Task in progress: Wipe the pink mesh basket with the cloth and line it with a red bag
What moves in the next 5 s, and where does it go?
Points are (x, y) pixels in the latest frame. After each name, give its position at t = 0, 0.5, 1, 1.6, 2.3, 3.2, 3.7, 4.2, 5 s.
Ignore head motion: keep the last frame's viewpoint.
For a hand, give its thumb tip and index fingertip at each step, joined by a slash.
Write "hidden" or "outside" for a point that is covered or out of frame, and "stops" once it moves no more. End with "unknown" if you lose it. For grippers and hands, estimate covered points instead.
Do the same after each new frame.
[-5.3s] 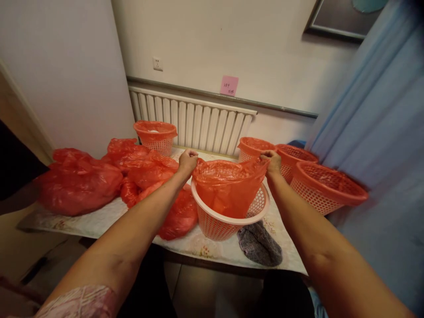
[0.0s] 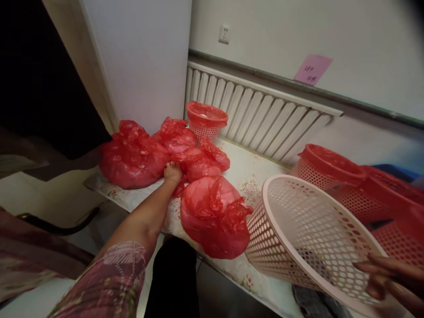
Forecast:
red bag with white contents: (215, 215) (215, 214) (212, 202) (261, 138) (344, 177) (290, 217) (287, 212) (298, 219) (303, 222)
left hand: (181, 170)/(179, 165) (218, 224)/(225, 192) (207, 197)/(213, 192) (411, 1)/(396, 20) outside (347, 229)/(356, 222) (317, 207)/(321, 208) (295, 211)/(301, 213) (363, 227)/(363, 203)

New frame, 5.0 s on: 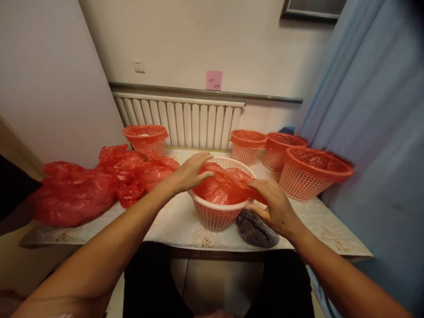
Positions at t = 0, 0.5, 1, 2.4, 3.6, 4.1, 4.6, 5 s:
pink mesh basket: (221, 199) (221, 199) (221, 199) (221, 199) (220, 193) (214, 182) (208, 173) (203, 164)
red bag with white contents: (222, 185) (220, 183) (226, 183) (219, 190) (223, 187) (215, 175) (207, 162) (200, 151)
left hand: (210, 171)/(212, 159) (221, 186)/(221, 183) (218, 195)/(217, 192) (179, 171)/(180, 166) (206, 158)/(202, 160) unknown
right hand: (248, 203)/(249, 187) (246, 184)/(243, 187) (240, 205)/(237, 209) (270, 184)/(266, 181) (240, 159)/(244, 165) unknown

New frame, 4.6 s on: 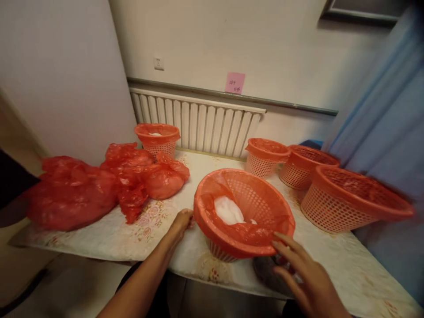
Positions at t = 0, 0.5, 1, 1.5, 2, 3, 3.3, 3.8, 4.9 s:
pink mesh basket: (225, 188) (220, 176) (194, 145) stops
pink mesh basket: (266, 157) (266, 157) (266, 157) (262, 158) (268, 158) (236, 210) (238, 218) (237, 221) (238, 229)
red bag with white contents: (226, 175) (219, 161) (194, 136) stops
empty red plastic bag: (268, 148) (268, 148) (268, 148) (267, 149) (273, 151) (239, 200) (241, 204) (239, 204) (237, 207)
right hand: (282, 256)/(277, 238) (239, 167)/(242, 170) (198, 144)/(198, 144) (247, 153)/(250, 143) (263, 161)/(263, 161) (259, 238)/(260, 251) (264, 251)/(264, 263) (257, 254)/(254, 252) (258, 262)/(259, 237)

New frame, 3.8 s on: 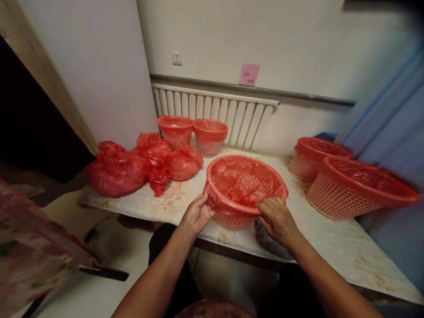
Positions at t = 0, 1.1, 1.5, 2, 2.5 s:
left hand: (209, 193)/(212, 190) (215, 179)/(216, 175) (237, 193)/(233, 193) (235, 188)/(230, 189) (226, 180)/(223, 183)
right hand: (258, 212)/(255, 212) (258, 216)/(259, 199) (251, 216)/(257, 197) (270, 203)/(264, 195) (289, 175)/(285, 170)

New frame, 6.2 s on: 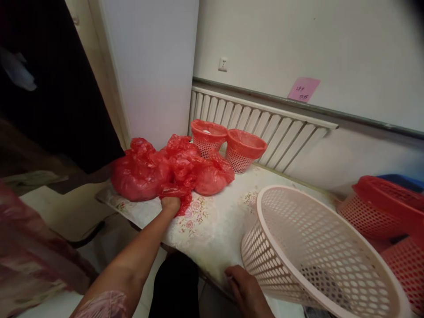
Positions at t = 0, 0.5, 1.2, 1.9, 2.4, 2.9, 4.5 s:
empty red plastic bag: (180, 199) (177, 190) (185, 195) stops
red bag with white contents: (212, 175) (212, 175) (216, 175) (215, 173) (249, 132) (319, 182) (301, 231)
right hand: (233, 282)/(224, 278) (237, 282)/(226, 277) (234, 283)/(227, 282) (230, 283)/(227, 282) (234, 293)/(227, 288) outside (416, 305)/(416, 305)

